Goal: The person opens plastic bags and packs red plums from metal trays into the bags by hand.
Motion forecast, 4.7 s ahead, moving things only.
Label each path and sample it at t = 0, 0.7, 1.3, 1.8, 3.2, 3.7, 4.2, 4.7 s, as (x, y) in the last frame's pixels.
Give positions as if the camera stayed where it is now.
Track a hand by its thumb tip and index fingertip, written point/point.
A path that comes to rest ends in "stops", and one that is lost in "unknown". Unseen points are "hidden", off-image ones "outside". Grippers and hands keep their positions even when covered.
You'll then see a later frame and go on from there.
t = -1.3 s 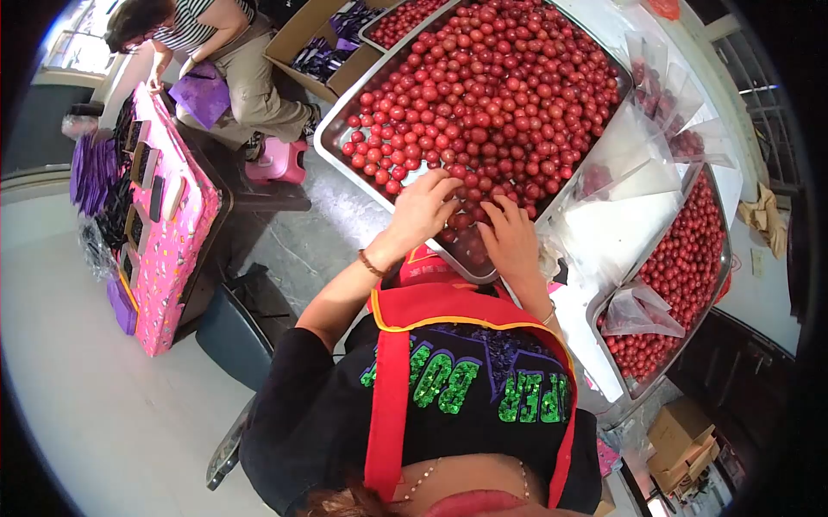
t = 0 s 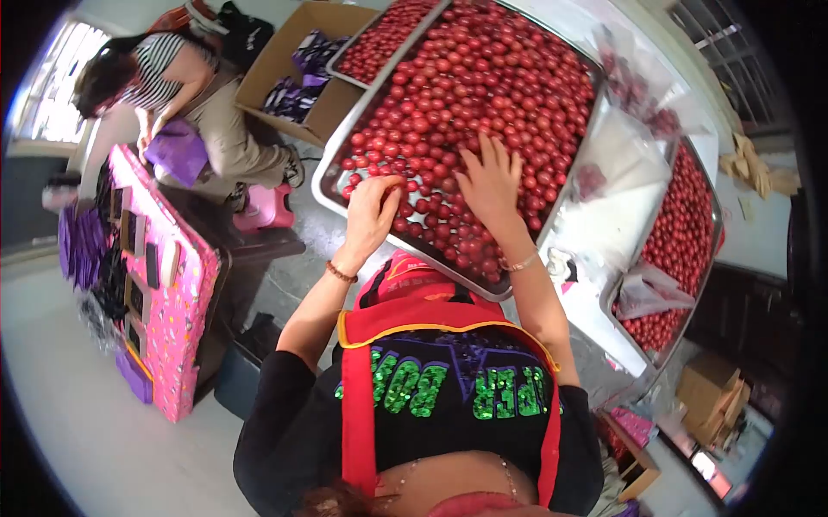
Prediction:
large metal tray of red plums: (463, 136) (463, 136) (463, 136) (463, 136) (461, 128) (479, 120) (468, 119) (469, 119)
left hand: (396, 193)/(395, 180) (402, 163)/(403, 145) (429, 143)/(433, 135) (466, 182)/(474, 176) (302, 178)/(302, 169) (300, 168)/(320, 156) (307, 168)/(319, 160) (306, 168)/(317, 163)
right hand: (461, 173)/(466, 150) (509, 129)/(485, 110) (644, 216)/(633, 193) (619, 234)/(610, 245) (592, 205)/(581, 209) (574, 203)/(563, 207) (654, 282)/(647, 265) unknown

